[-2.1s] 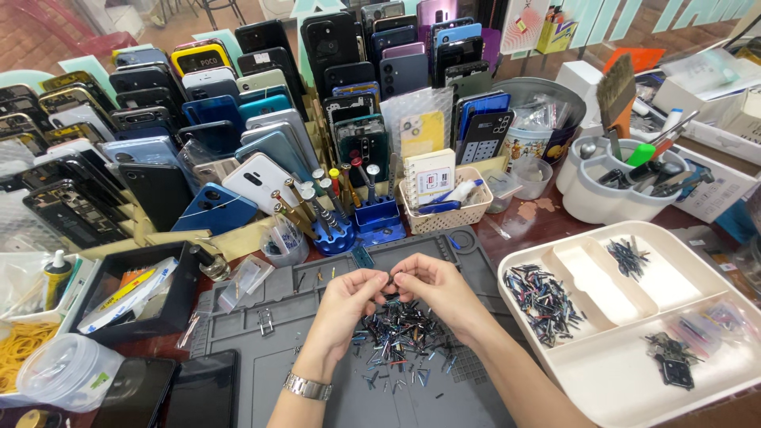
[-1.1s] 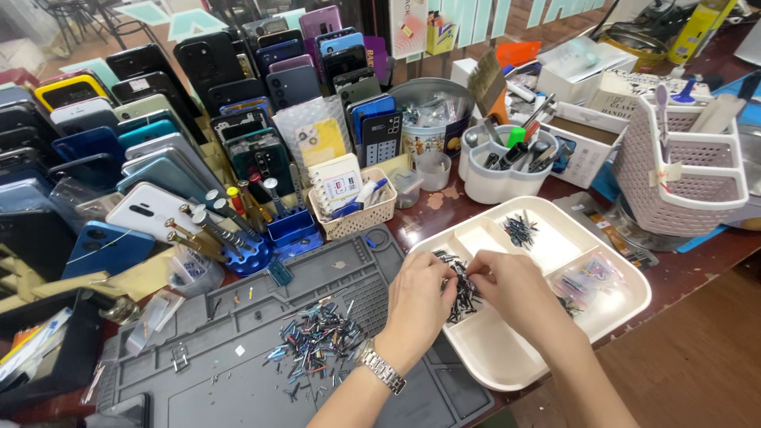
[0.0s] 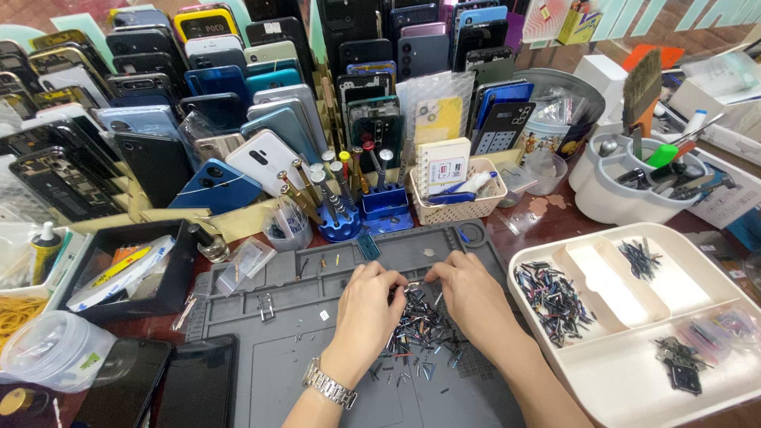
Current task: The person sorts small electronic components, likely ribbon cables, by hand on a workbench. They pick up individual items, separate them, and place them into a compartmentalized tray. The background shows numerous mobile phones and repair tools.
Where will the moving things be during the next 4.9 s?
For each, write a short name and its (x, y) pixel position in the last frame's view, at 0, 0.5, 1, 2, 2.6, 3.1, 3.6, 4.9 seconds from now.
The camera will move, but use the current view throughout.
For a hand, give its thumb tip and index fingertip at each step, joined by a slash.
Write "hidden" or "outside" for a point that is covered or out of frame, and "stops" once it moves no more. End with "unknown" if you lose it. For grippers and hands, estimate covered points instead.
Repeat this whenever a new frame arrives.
small thin phone component: hidden hidden hidden (413, 284) (422, 274) (425, 265) (463, 272) hidden
left hand: (401, 289)/(401, 284) (405, 291)/(403, 284) (403, 290)/(401, 286) (404, 295)/(402, 286) (417, 282)/(409, 281) (420, 275)/(413, 260) (459, 280)/(446, 260) (424, 270)/(422, 262)
right hand: (444, 280)/(433, 280) (431, 293)/(434, 286) (430, 279)/(423, 270) (426, 278)/(433, 275) (429, 273)/(432, 270) (432, 267)/(434, 261) (472, 274)/(472, 266) (474, 294)/(470, 280)

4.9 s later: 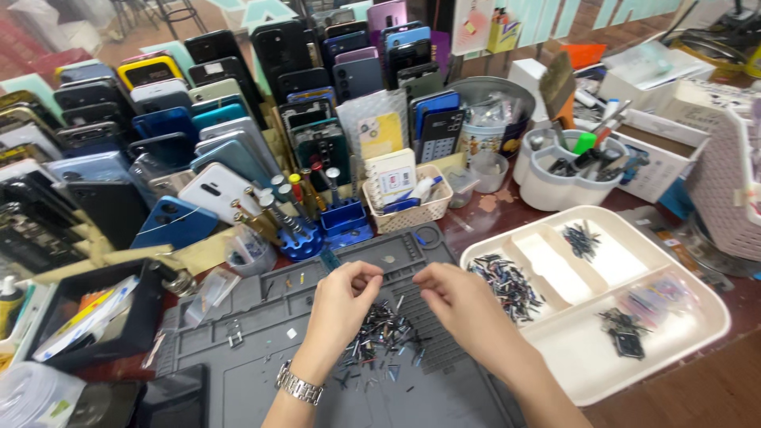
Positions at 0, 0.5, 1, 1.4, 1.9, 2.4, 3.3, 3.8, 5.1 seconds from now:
small thin phone component: hidden hidden hidden (382, 294) (381, 286) (373, 280) (390, 260) (517, 236) hidden
left hand: (379, 279)/(378, 272) (373, 301)/(372, 296) (375, 310)/(373, 303) (376, 301)/(370, 302) (377, 292)/(376, 290) (368, 282)/(369, 283) (384, 275)/(385, 267) (514, 254)/(509, 246) (392, 312)/(387, 302)
right hand: (424, 295)/(420, 282) (402, 306)/(403, 299) (399, 288)/(400, 280) (391, 297)/(392, 290) (385, 288)/(385, 285) (379, 278)/(375, 279) (394, 262)/(392, 261) (519, 240)/(517, 239) (405, 317)/(401, 298)

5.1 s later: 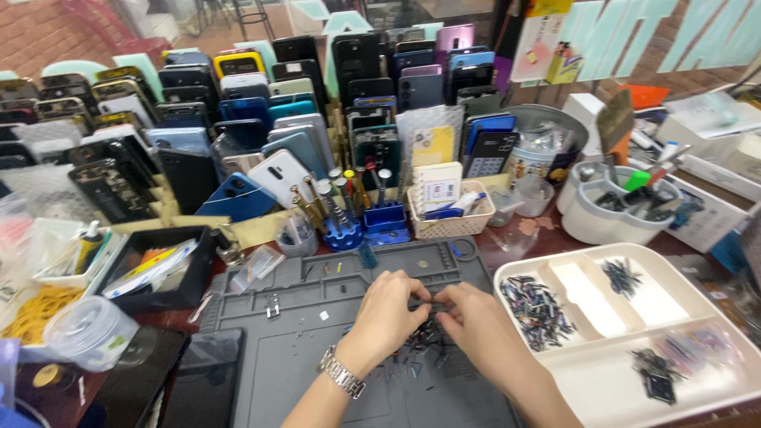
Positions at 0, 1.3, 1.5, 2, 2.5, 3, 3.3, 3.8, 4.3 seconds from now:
small thin phone component: hidden (405, 297) (407, 291) (406, 292) (468, 283) (548, 297) hidden hidden hidden
left hand: (427, 310)/(424, 300) (398, 300)/(398, 293) (395, 298)/(397, 289) (397, 296)/(401, 292) (464, 289)/(463, 289) (542, 307)/(542, 302) (487, 292)/(484, 286) (384, 315)/(382, 304) (371, 317)/(371, 311)
right hand: (440, 317)/(438, 298) (416, 297)/(410, 294) (420, 289)/(417, 290) (414, 291)/(412, 296) (473, 289)/(475, 286) (555, 305)/(557, 301) (512, 297)/(514, 286) (404, 317)/(400, 307) (388, 313)/(392, 308)

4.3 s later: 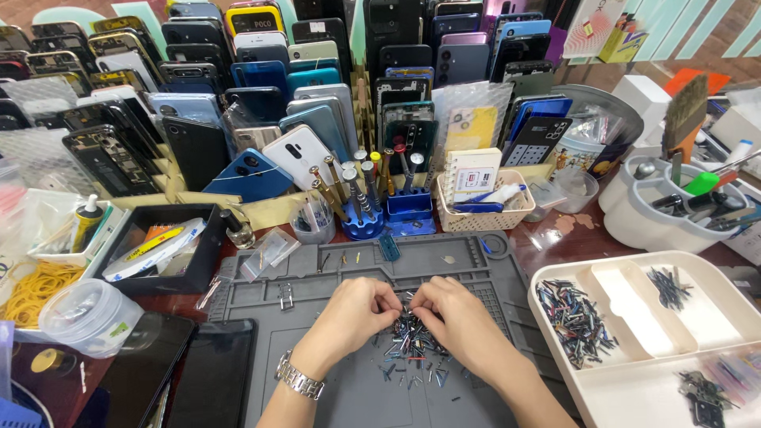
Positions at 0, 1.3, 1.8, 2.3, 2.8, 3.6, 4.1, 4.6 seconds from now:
small thin phone component: hidden hidden hidden hidden (417, 283) (462, 286) (601, 306) (614, 311)
left hand: (395, 316)/(394, 308) (404, 279)/(404, 278) (390, 303)/(385, 300) (392, 302)/(385, 301) (410, 285)/(413, 285) (458, 285)/(459, 289) (596, 314)/(587, 306) (606, 319)/(600, 311)
right hand: (414, 314)/(418, 308) (425, 287)/(426, 282) (424, 287)/(426, 287) (422, 290)/(423, 289) (424, 286)/(411, 282) (473, 290)/(470, 288) (609, 313)/(608, 307) (618, 321)/(619, 310)

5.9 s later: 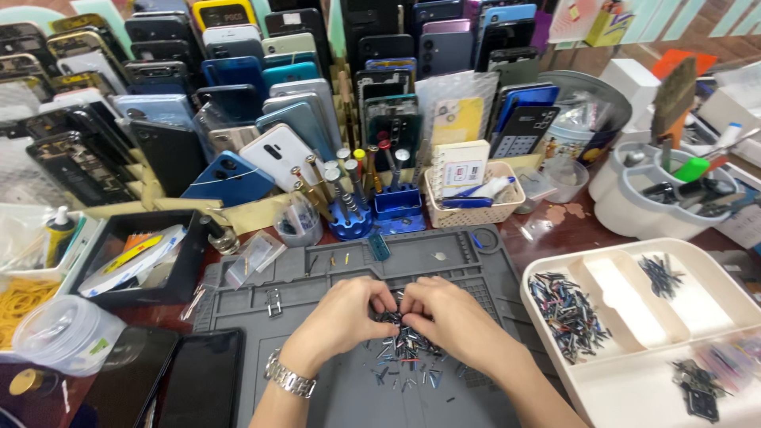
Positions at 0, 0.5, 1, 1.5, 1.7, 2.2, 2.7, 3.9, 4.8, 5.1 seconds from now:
small thin blue phone component: hidden hidden hidden hidden hidden hidden hidden hidden (439, 336) (448, 322)
left hand: (394, 332)/(387, 311) (392, 308)/(388, 307) (383, 314)/(383, 305) (387, 322)/(380, 315) (398, 314)/(396, 307) (399, 302)/(396, 297) (396, 302)/(394, 300) (451, 371)/(440, 347) (430, 339)/(427, 329) (442, 331)/(438, 318)
right hand: (407, 324)/(412, 313) (416, 309)/(423, 304) (409, 312)/(416, 305) (431, 300)/(428, 287) (451, 335)/(447, 325) (428, 376)/(416, 366) (407, 389)/(409, 376) (468, 352)/(471, 332) (445, 345)/(455, 336) (453, 325)/(458, 320)

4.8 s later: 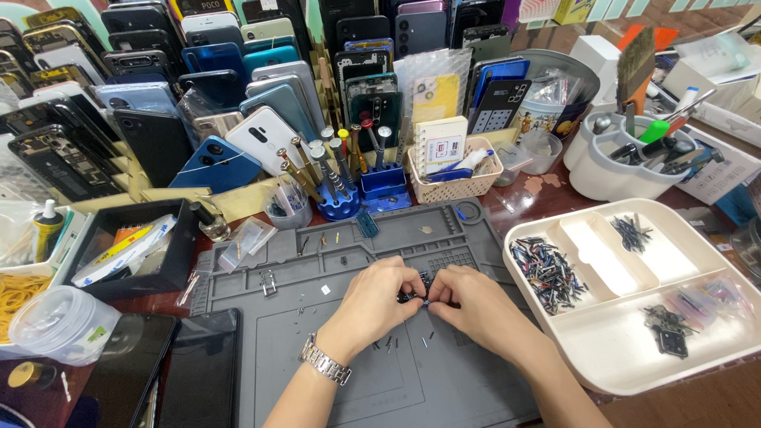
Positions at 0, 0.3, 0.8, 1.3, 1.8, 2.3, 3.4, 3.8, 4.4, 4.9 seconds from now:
small thin blue phone component: (426, 302) (433, 288) (456, 267) (621, 227) hidden hidden hidden hidden hidden hidden
left hand: (418, 305)/(415, 296) (428, 295)/(424, 284) (447, 263)/(437, 265) (621, 225)/(608, 223) (616, 222)/(625, 224) (617, 223)/(630, 224) (406, 290)/(399, 277) (403, 278)/(400, 276) (408, 276)/(402, 279) (410, 268)/(406, 273)
right hand: (432, 310)/(441, 301) (438, 291)/(443, 285) (465, 278)/(464, 258) (625, 238)/(624, 233) (665, 225)/(650, 218) (670, 233)/(647, 228) (423, 291)/(421, 277) (412, 280)/(413, 268) (418, 262)/(421, 266) (417, 264)/(417, 265)

